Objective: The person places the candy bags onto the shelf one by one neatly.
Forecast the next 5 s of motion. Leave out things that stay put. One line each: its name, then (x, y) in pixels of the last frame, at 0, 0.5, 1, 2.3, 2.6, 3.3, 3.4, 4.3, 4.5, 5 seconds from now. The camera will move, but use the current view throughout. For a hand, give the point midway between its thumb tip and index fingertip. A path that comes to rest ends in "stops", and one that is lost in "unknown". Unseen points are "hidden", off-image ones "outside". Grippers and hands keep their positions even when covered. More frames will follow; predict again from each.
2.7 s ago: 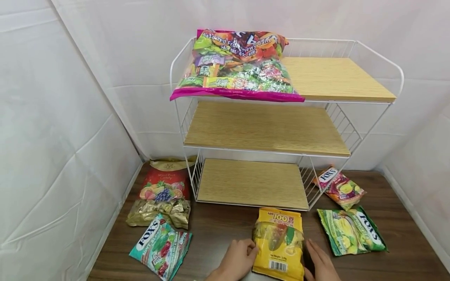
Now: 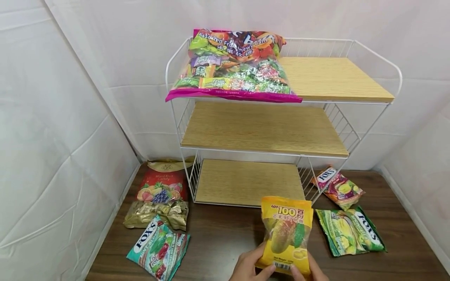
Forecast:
yellow mango candy bag: (285, 234) (298, 223) (311, 216) (335, 184) (342, 180) (355, 166) (359, 161) (374, 136) (374, 130) (382, 112)
left hand: (278, 246) (284, 237) (292, 231) (306, 204) (312, 200) (323, 190) (325, 187) (333, 164) (334, 159) (344, 142)
right hand: (291, 248) (302, 240) (308, 236) (325, 212) (332, 207) (344, 194) (346, 191) (354, 171) (355, 165) (360, 151)

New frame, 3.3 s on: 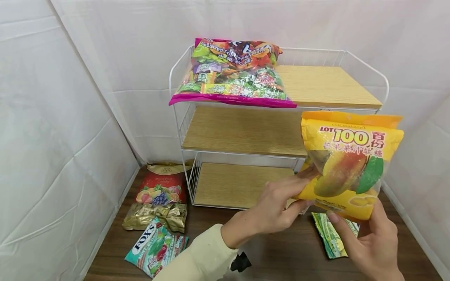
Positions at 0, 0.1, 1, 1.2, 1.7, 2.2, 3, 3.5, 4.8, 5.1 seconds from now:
yellow mango candy bag: (347, 167) (350, 163) (362, 139) (362, 134) (370, 117) (370, 102) (369, 90) (366, 85) (366, 71) (366, 70)
left hand: (317, 190) (318, 187) (326, 165) (327, 161) (335, 145) (340, 134) (354, 110) (355, 100) (362, 75) (359, 72)
right hand: (336, 194) (338, 191) (345, 172) (346, 166) (351, 153) (357, 139) (377, 117) (388, 94) (375, 88) (375, 85)

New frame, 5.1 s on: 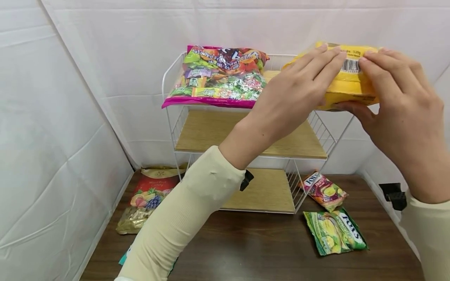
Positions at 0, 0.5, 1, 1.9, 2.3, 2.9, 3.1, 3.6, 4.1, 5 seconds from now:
yellow mango candy bag: (340, 73) (332, 72) (328, 70) (317, 72) (314, 74) (312, 75) (312, 75) (312, 75) (310, 74) (307, 73)
left hand: (334, 75) (324, 76) (320, 73) (314, 88) (315, 91) (319, 98) (321, 98) (319, 96) (316, 95) (313, 95)
right hand: (349, 87) (342, 84) (338, 79) (332, 92) (330, 98) (329, 101) (330, 102) (328, 99) (324, 97) (320, 101)

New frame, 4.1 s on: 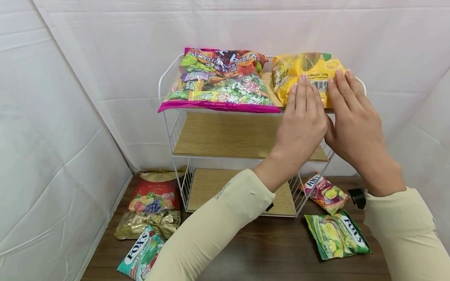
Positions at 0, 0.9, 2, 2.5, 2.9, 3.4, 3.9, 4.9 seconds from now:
left hand: (316, 97) (313, 98) (311, 108) (311, 106) (310, 110) (296, 137) (249, 203) (169, 251)
right hand: (324, 99) (320, 104) (317, 115) (318, 111) (317, 114) (304, 135) (271, 191) (190, 239)

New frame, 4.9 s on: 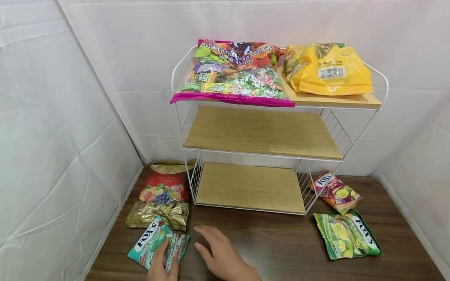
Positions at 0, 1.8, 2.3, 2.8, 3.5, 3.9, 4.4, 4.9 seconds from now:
teal Fox's candy bag: (159, 247) (157, 245) (157, 247) (158, 248) (168, 238) (178, 230) (186, 219) (200, 201)
right hand: (197, 232) (174, 237) (173, 242) (174, 247) (183, 240) (194, 231) (205, 223) (216, 213)

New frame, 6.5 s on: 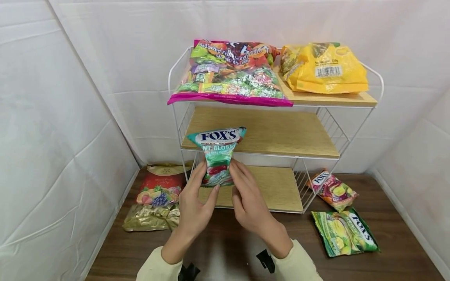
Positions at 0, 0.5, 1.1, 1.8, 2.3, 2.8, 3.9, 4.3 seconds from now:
teal Fox's candy bag: (218, 155) (221, 145) (222, 142) (221, 138) (222, 138) (224, 135) stops
left hand: (217, 171) (217, 160) (217, 156) (217, 151) (216, 160) (217, 158) (223, 158) (223, 150)
right hand: (234, 172) (238, 160) (240, 160) (234, 165) stops

